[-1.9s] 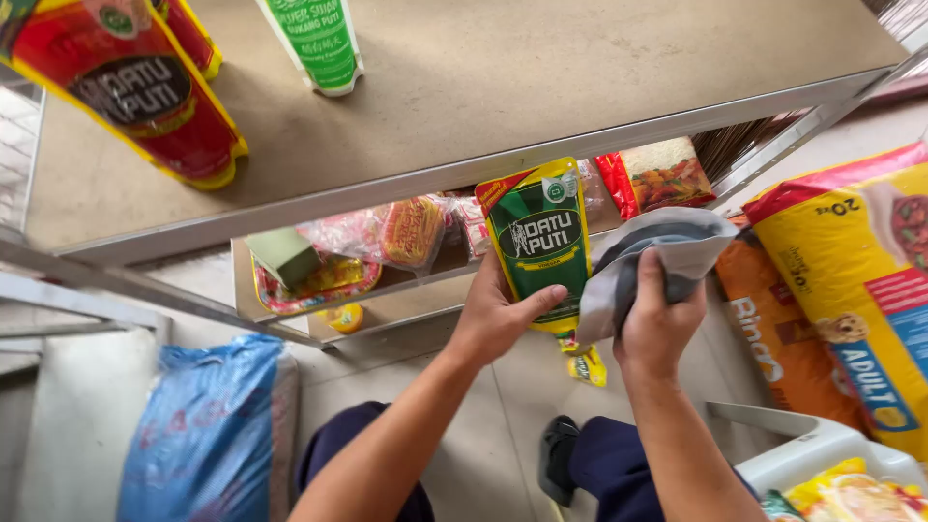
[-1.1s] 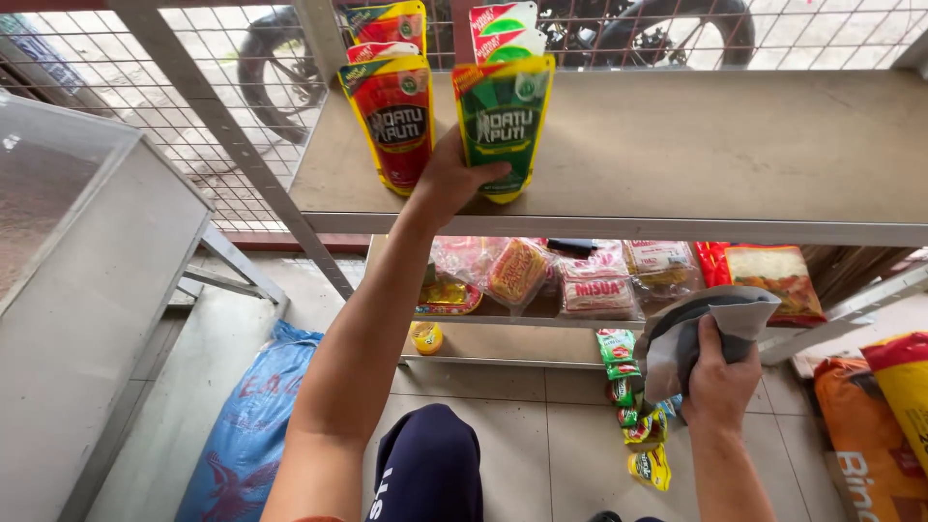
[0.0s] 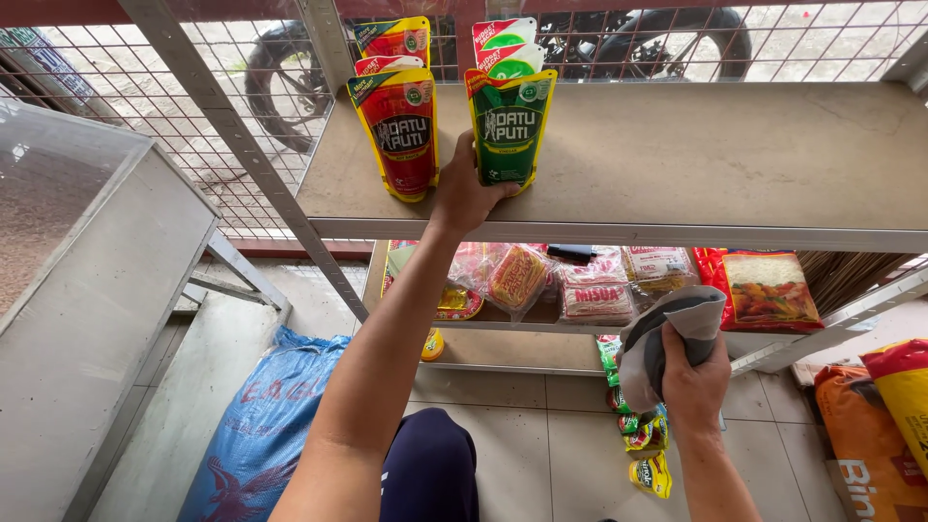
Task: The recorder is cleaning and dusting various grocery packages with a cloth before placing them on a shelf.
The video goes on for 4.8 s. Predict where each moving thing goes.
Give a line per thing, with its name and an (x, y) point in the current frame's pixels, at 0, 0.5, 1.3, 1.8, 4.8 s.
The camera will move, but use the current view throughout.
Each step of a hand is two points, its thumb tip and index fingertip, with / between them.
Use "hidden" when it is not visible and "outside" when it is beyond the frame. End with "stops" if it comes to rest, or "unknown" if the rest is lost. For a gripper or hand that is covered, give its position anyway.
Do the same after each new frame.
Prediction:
grey and white cloth: (667, 342) (650, 340) (620, 356) (573, 388) hidden
left hand: (519, 189)/(486, 141) (524, 184)/(491, 147) (522, 187)/(483, 139) (523, 187)/(477, 133) (570, 267)/(566, 255)
right hand: (669, 327)/(680, 316) (650, 327)/(665, 319) (612, 344)/(631, 324) (569, 392)/(568, 355) unknown

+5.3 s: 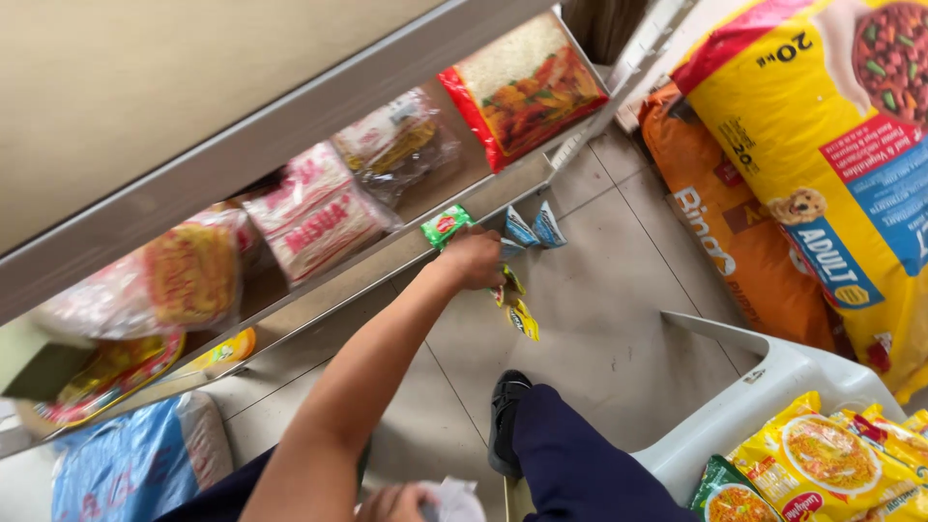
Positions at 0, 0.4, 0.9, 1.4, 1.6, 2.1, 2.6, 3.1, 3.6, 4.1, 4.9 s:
grey and white cloth: (452, 503) (481, 436) (570, 451) (586, 455) (577, 453) (636, 333) (567, 353) (576, 341) (545, 377) (529, 367) (564, 347)
blue Coco Mama Fresh Gata pouch: (593, 374) (591, 370) (598, 391) (579, 335) (581, 333) (566, 343) (571, 337) (575, 348) (574, 332) (563, 329) (566, 336)
left hand: (499, 285)/(488, 252) (552, 408)/(585, 363) (584, 359)/(607, 315) (585, 373)/(574, 319) (590, 375)/(577, 324) (569, 366)/(561, 334) (505, 325)/(563, 327) (502, 328)/(562, 323) (495, 330)/(569, 332) (472, 324)/(550, 315) (477, 328)/(562, 327)
right hand: (397, 518)/(403, 509) (515, 452)/(508, 430) (550, 419)/(544, 401) (542, 400)/(534, 382) (537, 400)/(528, 377) (619, 341)/(643, 311) (544, 398)/(561, 331) (569, 359)/(584, 308) (553, 401)/(562, 345) (541, 397)/(538, 336) (556, 381)/(576, 324)

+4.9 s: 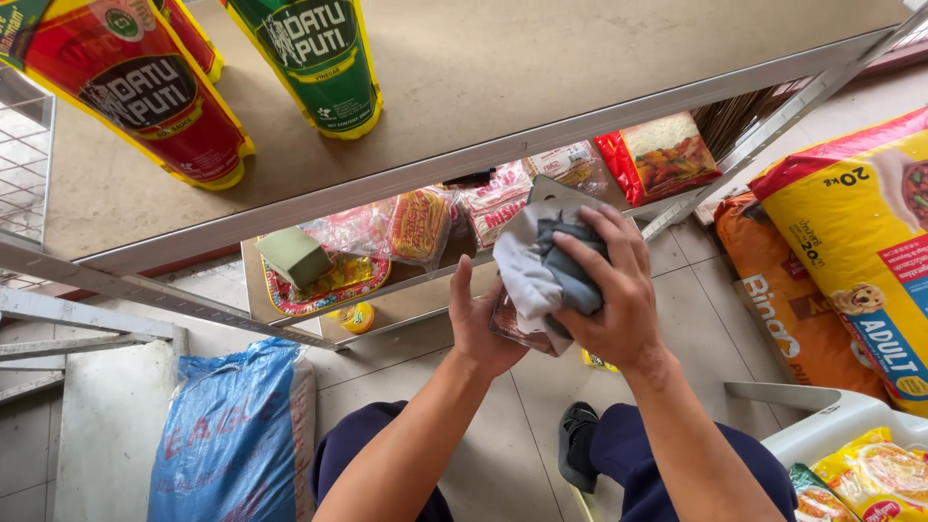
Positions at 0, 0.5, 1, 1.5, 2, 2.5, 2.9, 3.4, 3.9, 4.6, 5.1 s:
grey and white cloth: (548, 264) (543, 267) (508, 317) (506, 310) (531, 281) (552, 260) (553, 261) (527, 300) (510, 313) (512, 314) (534, 275)
blue Coco Mama Fresh Gata pouch: (551, 261) (551, 258) (553, 253) (544, 250) (553, 249) (555, 262) (553, 260) (556, 249) (541, 245) (545, 240) (551, 232)
left hand: (458, 259)/(546, 252) (462, 261)/(545, 249) (461, 261)/(534, 241) (452, 255)/(536, 243) (454, 257)/(533, 241) (450, 262)/(540, 251) (453, 262)/(542, 256) (451, 262)/(535, 242) (443, 256)/(534, 248) (452, 256)/(537, 245) (453, 254)/(525, 234)
right hand: (542, 301)/(559, 238) (548, 306)/(561, 236) (532, 344)/(535, 270) (523, 348)/(513, 281) (541, 324)/(540, 256) (554, 296)/(571, 230) (554, 300)/(569, 235) (545, 322)/(555, 252) (523, 350)/(517, 283) (526, 348)/(521, 280) (533, 318)/(541, 251)

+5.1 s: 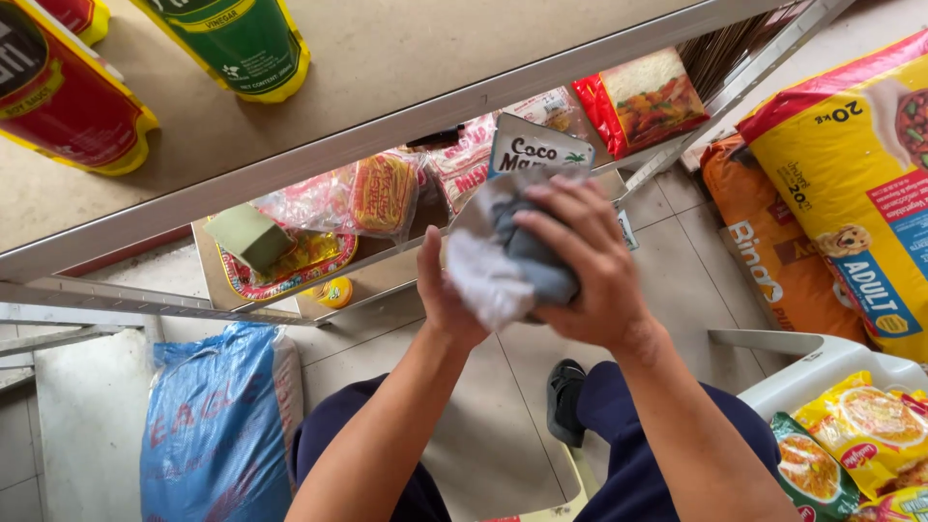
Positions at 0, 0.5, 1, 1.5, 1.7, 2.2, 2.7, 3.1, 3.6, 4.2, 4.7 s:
grey and white cloth: (508, 255) (511, 248) (474, 280) (468, 288) (489, 261) (467, 300) (473, 285) (490, 266) (493, 229) (519, 210) (492, 236)
blue Coco Mama Fresh Gata pouch: (528, 203) (528, 208) (518, 205) (513, 208) (521, 211) (522, 208) (521, 200) (533, 182) (535, 185) (551, 205) (544, 204)
left hand: (420, 234)/(499, 206) (426, 227)/(514, 207) (416, 228)/(490, 195) (407, 227)/(501, 213) (411, 230)/(499, 223) (415, 225)/(508, 212) (423, 226)/(510, 209) (430, 211)/(527, 190) (424, 206)/(519, 180) (439, 215)/(548, 208) (418, 224)/(507, 175)
right hand: (508, 302)/(513, 228) (511, 276)/(529, 203) (500, 302)/(506, 219) (484, 326)/(470, 257) (501, 281)/(516, 201) (485, 329)/(490, 241) (490, 325)/(476, 251) (503, 306)/(498, 230) (505, 297)/(500, 197) (518, 266)/(555, 165) (499, 295)/(513, 187)

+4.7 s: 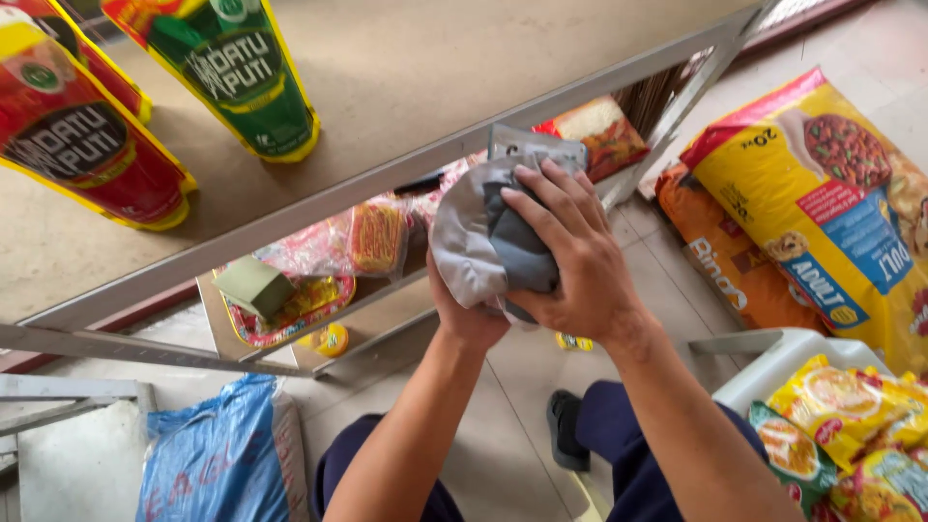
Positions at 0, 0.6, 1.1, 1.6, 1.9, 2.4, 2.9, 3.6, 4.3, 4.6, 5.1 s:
grey and white cloth: (490, 238) (498, 274) (503, 269) (511, 227) (486, 305) (463, 314) (469, 329) (495, 308) (488, 338) (491, 344) (497, 309)
blue Coco Mama Fresh Gata pouch: (528, 212) (526, 215) (532, 217) (528, 231) (528, 224) (516, 221) (512, 223) (526, 229) (526, 231) (527, 233) (531, 224)
left hand: (425, 239)/(495, 192) (423, 238)/(503, 212) (433, 245)/(526, 230) (421, 244)/(515, 219) (420, 245)/(518, 231) (404, 247)/(492, 231) (397, 248)/(490, 216) (407, 243)/(512, 218) (409, 237)/(507, 216) (410, 239)/(511, 219) (417, 240)/(516, 223)
right hand: (500, 288)/(503, 196) (513, 313)/(508, 238) (518, 301)/(511, 239) (516, 274)/(521, 206) (501, 337)/(489, 264) (483, 323)/(470, 258) (495, 347)/(476, 274) (503, 323)/(495, 271) (498, 361)/(481, 301) (496, 368)/(484, 310) (512, 321)/(510, 252)

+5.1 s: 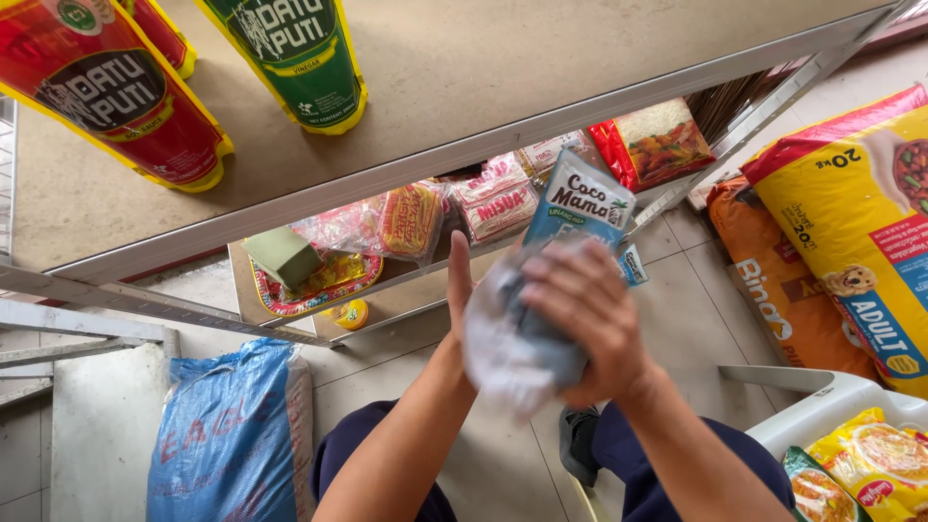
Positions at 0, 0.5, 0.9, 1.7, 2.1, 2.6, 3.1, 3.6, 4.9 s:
grey and white cloth: (522, 328) (501, 315) (548, 262) (536, 276) (530, 294) (540, 281) (551, 281) (532, 291) (497, 351)
blue Coco Mama Fresh Gata pouch: (570, 238) (563, 241) (561, 258) (572, 241) (568, 238) (574, 240) (570, 250) (563, 244) (569, 250)
right hand: (536, 343)/(545, 269) (518, 347)/(529, 257) (552, 278)/(579, 210) (537, 324)/(548, 245) (535, 329)/(541, 264) (541, 320)/(549, 252) (552, 320)/(558, 253) (540, 333)/(546, 258) (519, 372)/(503, 310)

